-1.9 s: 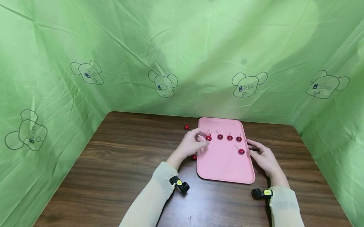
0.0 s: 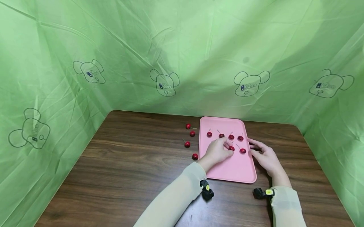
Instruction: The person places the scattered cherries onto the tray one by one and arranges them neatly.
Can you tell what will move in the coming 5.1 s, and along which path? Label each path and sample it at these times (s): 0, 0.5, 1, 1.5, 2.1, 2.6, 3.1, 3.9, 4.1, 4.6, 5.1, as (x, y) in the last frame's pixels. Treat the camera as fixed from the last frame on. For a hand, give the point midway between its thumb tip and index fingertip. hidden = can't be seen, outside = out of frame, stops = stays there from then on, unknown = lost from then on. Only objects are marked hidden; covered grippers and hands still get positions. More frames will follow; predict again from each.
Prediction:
left hand: (233, 150) (233, 151) (234, 149) (228, 142) (197, 131) (183, 131) (183, 136) (186, 141) (186, 144) (187, 145) (187, 146)

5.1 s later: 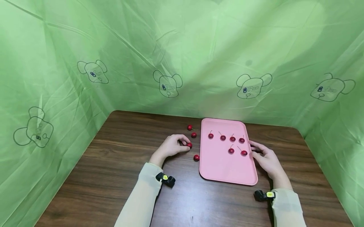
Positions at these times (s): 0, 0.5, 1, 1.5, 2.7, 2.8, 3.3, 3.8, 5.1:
red cherry: (189, 145) (189, 145) (188, 144) (188, 142) (188, 142) (188, 142) (188, 139) (190, 135) (219, 145)
left hand: (189, 147) (190, 148) (189, 147) (189, 145) (188, 144) (188, 144) (188, 141) (190, 138) (219, 146)

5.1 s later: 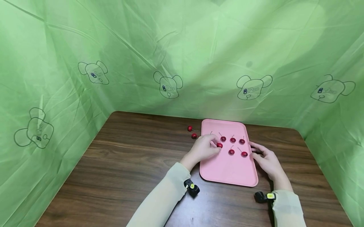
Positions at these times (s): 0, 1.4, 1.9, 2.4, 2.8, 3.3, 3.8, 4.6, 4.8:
left hand: (220, 147) (222, 150) (198, 130) (185, 128) (189, 130) stops

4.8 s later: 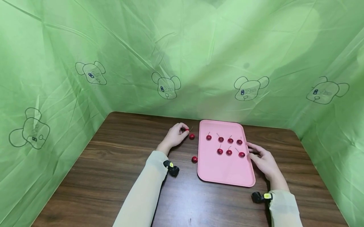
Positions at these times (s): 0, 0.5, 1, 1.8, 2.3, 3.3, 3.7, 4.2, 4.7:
red cherry: (187, 131) (189, 132) (189, 131) (195, 130) (206, 140) (210, 148) stops
left hand: (188, 131) (188, 132) (188, 132) (195, 131) (205, 142) (209, 150) stops

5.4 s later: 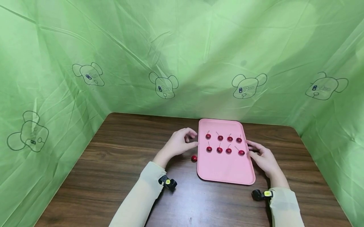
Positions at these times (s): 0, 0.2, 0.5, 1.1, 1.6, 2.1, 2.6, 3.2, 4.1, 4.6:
red cherry: (194, 158) (194, 158) (194, 158) (194, 158) (194, 158) (193, 158) (192, 155) (193, 152) (226, 150) (240, 158)
left hand: (196, 140) (192, 141) (192, 150) (194, 158) (193, 160) (193, 161) (192, 158) (193, 155) (228, 153) (242, 160)

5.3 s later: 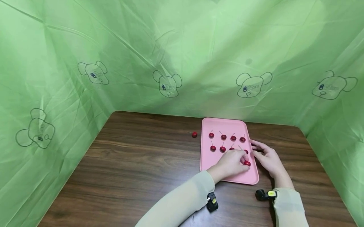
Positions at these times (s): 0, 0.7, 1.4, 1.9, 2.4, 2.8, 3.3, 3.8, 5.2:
left hand: (249, 165) (249, 168) (248, 168) (244, 159) (214, 132) (194, 125) (192, 129) (194, 133) (195, 136)

